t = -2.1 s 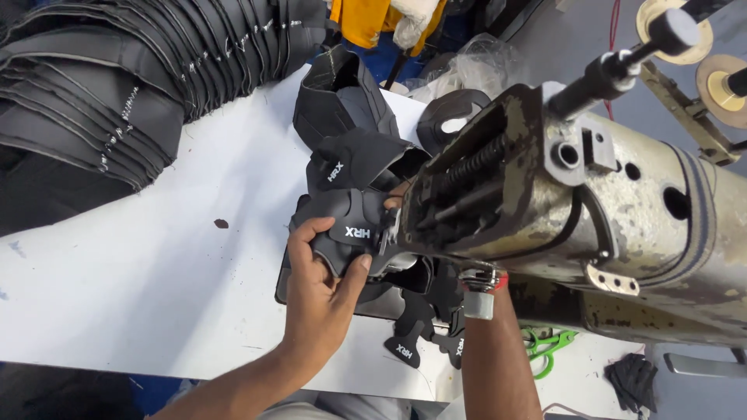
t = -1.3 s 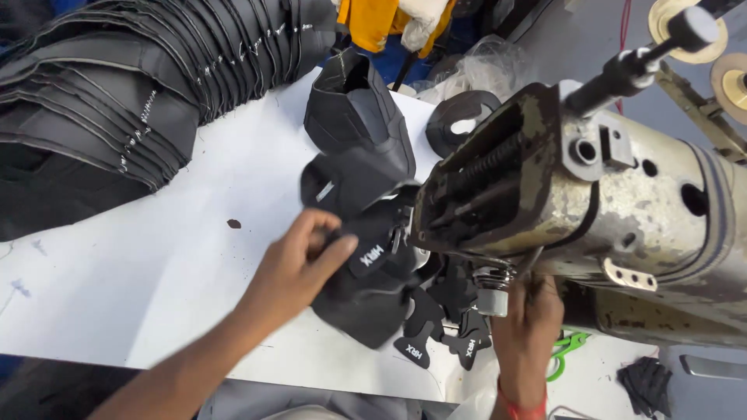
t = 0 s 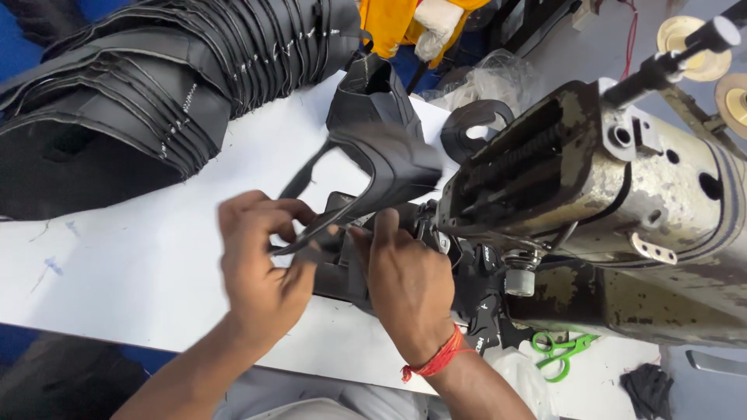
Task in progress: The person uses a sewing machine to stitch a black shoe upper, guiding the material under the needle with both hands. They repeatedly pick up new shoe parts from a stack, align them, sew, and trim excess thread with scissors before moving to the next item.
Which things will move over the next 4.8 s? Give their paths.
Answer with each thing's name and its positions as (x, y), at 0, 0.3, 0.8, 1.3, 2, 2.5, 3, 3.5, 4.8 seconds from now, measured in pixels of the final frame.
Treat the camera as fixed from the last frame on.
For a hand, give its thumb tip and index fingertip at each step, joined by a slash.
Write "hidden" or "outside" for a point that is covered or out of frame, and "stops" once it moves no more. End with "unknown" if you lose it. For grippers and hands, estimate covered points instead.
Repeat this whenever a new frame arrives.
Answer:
black shoe upper with HRX logo: (383, 175) (491, 91) (458, 69) hidden hidden hidden hidden hidden hidden
black shoe upper with HRX logo: (364, 268) (364, 268) (400, 264) (401, 271) stops
small green thread snips: (394, 278) (399, 297) (491, 287) (491, 279) (484, 299) (469, 263) (462, 258) (461, 260) (468, 268)
left hand: (319, 239)/(303, 227) (357, 139)/(320, 92) (390, 283)/(407, 221) (404, 257)/(400, 232) (400, 254)/(397, 234) (400, 249)/(397, 233) (395, 242)/(397, 233) (396, 251)/(397, 233) (398, 254)/(400, 230)
right hand: (359, 235)/(390, 242) (365, 294)/(406, 277) (465, 281)/(459, 261) (446, 282)/(459, 276) (470, 274)/(464, 258) (434, 255)/(432, 273) (423, 256)/(443, 271) (423, 257)/(441, 271) (428, 265)/(428, 257)

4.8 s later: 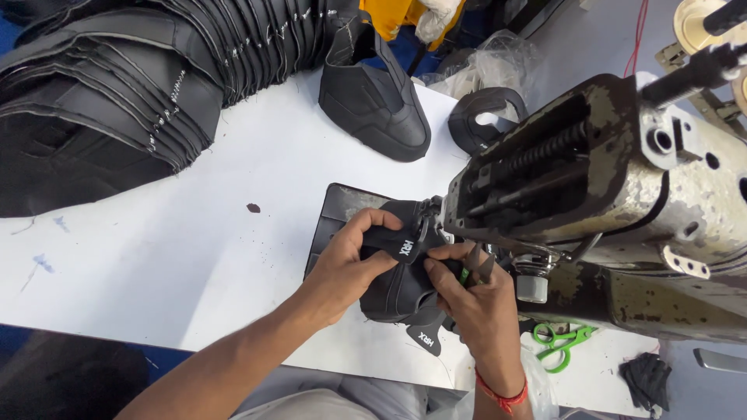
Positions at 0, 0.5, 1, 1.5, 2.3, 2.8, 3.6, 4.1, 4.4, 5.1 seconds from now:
black shoe upper with HRX logo: (400, 274) (407, 275) (411, 274) (410, 273) (399, 266) (401, 259) (402, 226) (406, 228) (409, 225) (406, 210)
small green thread snips: (474, 268) (481, 277) (481, 308) (484, 271) (478, 262) (476, 265) (477, 250) (436, 328) (432, 327) (461, 288)
left hand: (400, 254)/(402, 229) (410, 256)/(399, 232) (409, 253)/(399, 230) (412, 250)/(400, 229) (386, 235)/(393, 222) (410, 250)/(407, 241) (409, 230)/(412, 205) (411, 247)/(400, 195) (410, 243)/(378, 185) (414, 227)/(400, 182)
right hand: (431, 265)/(431, 257) (443, 267)/(458, 253) (483, 263)/(472, 247) (452, 260)/(450, 255) (434, 254)/(443, 238) (435, 253)/(443, 240) (444, 243)/(443, 232) (408, 302)/(424, 276) (411, 299)/(424, 271) (442, 263)/(447, 240)

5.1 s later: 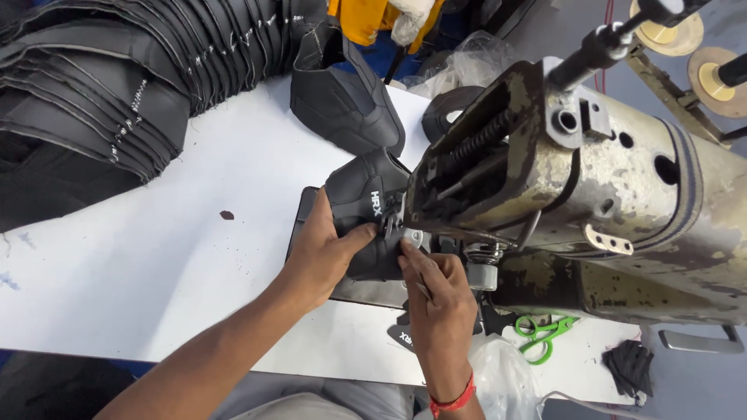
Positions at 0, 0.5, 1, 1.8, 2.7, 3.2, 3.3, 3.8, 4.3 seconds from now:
black shoe upper with HRX logo: (368, 212) (376, 209) (373, 210) (360, 246) (371, 241) (373, 235) (369, 228) (367, 215) (369, 176)
small green thread snips: (423, 287) (411, 294) (409, 301) (402, 302) (414, 277) (421, 278) (421, 280) (424, 279) (387, 347)
left hand: (376, 229)/(362, 185) (377, 223)/(362, 170) (369, 195)/(350, 217) (359, 205)/(357, 174) (369, 246)/(371, 204) (376, 206)/(388, 177) (385, 202)/(399, 179) (402, 193)/(425, 167) (319, 130)/(282, 117)
right hand: (404, 263)/(408, 240) (394, 267)/(402, 241) (392, 273)/(400, 249) (408, 290)/(396, 248) (413, 258)/(406, 231) (417, 254)/(416, 232) (417, 258)/(417, 236) (427, 265)/(423, 241) (390, 355)/(388, 320)

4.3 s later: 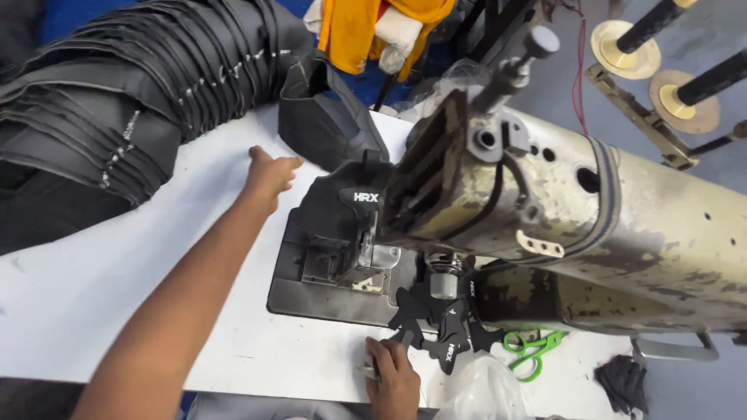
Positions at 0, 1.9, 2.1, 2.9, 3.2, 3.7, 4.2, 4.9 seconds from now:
black shoe upper with heel strap: (327, 119) hidden (96, 371) outside outside outside (340, 412) (341, 413)
black HRX heel patch: (405, 327) (413, 359) (400, 362) outside outside outside (367, 394) (363, 394)
small green thread snips: (371, 369) (433, 376) (426, 377) outside outside outside outside outside
right hand: (374, 376)/(371, 340) (410, 368)/(413, 367) (405, 369)/(405, 365) outside/(397, 419) outside outside/(430, 419) (377, 405)/(392, 393) (386, 407)/(391, 385)

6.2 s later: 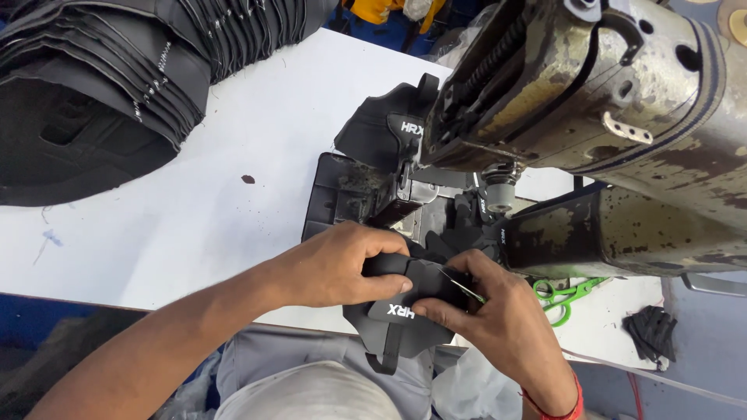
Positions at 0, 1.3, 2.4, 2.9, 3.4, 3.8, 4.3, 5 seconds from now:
black shoe upper with heel strap: (403, 303) (399, 297) (405, 191) (401, 176) (408, 171) (408, 166) (396, 167) (401, 177)
black HRX heel patch: (404, 306) (402, 304) (401, 222) (399, 214) (400, 196) (398, 180) (394, 183) (393, 169)
small green thread snips: (466, 288) (465, 287) (460, 197) (457, 182) (467, 182) (462, 183) (455, 193) (452, 203)
left hand: (401, 289)/(398, 273) (402, 285)/(394, 271) (401, 192)/(398, 199) (388, 195)/(399, 189) (390, 179)/(398, 174) (396, 157)/(400, 150) (392, 178)/(380, 144) (394, 178)/(389, 124)
right hand: (413, 305)/(444, 276) (420, 312)/(451, 271) (425, 222)/(435, 179) (425, 205)/(430, 173) (426, 200)/(433, 173) (428, 198)/(438, 178) (417, 204)/(424, 195) (428, 198)/(442, 189)

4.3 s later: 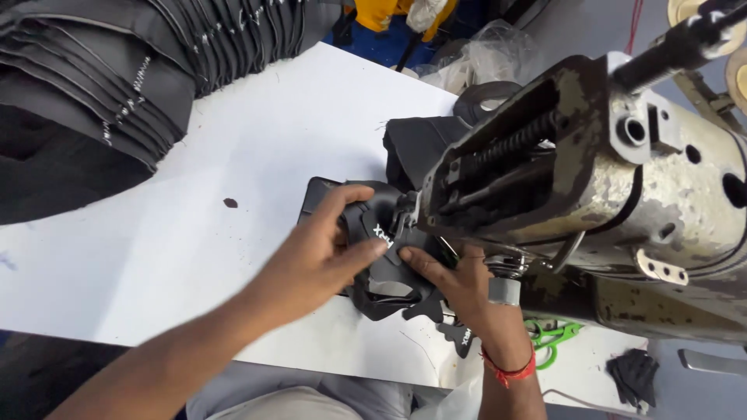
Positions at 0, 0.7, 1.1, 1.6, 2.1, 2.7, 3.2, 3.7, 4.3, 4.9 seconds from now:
black shoe upper with HRX logo: (418, 146) (418, 146) (409, 133) (400, 118) (373, 139) (411, 139) (312, 181) (294, 139) (307, 102) (434, 39)
black shoe upper with heel strap: (388, 257) (393, 275) (400, 265) (416, 231) (401, 230) (389, 251) (389, 251) (389, 251) (389, 251) (389, 261)
black HRX heel patch: (385, 233) (385, 221) (392, 208) (386, 198) (384, 198) (385, 243) stops
small green thread snips: (449, 250) (445, 263) (452, 253) hidden hidden hidden hidden (435, 321) (367, 229) (463, 296)
left hand: (383, 244)/(373, 199) (385, 240)/(384, 181) (392, 229)/(398, 173) (391, 220)/(371, 179) (383, 222)/(365, 176) (410, 171)/(383, 176) (319, 239)/(306, 270) (290, 207)/(259, 200) (283, 215)/(256, 196) (371, 284)/(392, 210)
right hand: (408, 258)/(416, 247) (421, 257)/(435, 245) (436, 261)/(432, 236) (458, 208)/(452, 186) (448, 218)/(451, 197) (444, 228)/(442, 204) (516, 260)/(478, 260) (413, 325)/(446, 307) (328, 231)/(360, 221) (436, 284)/(428, 279)

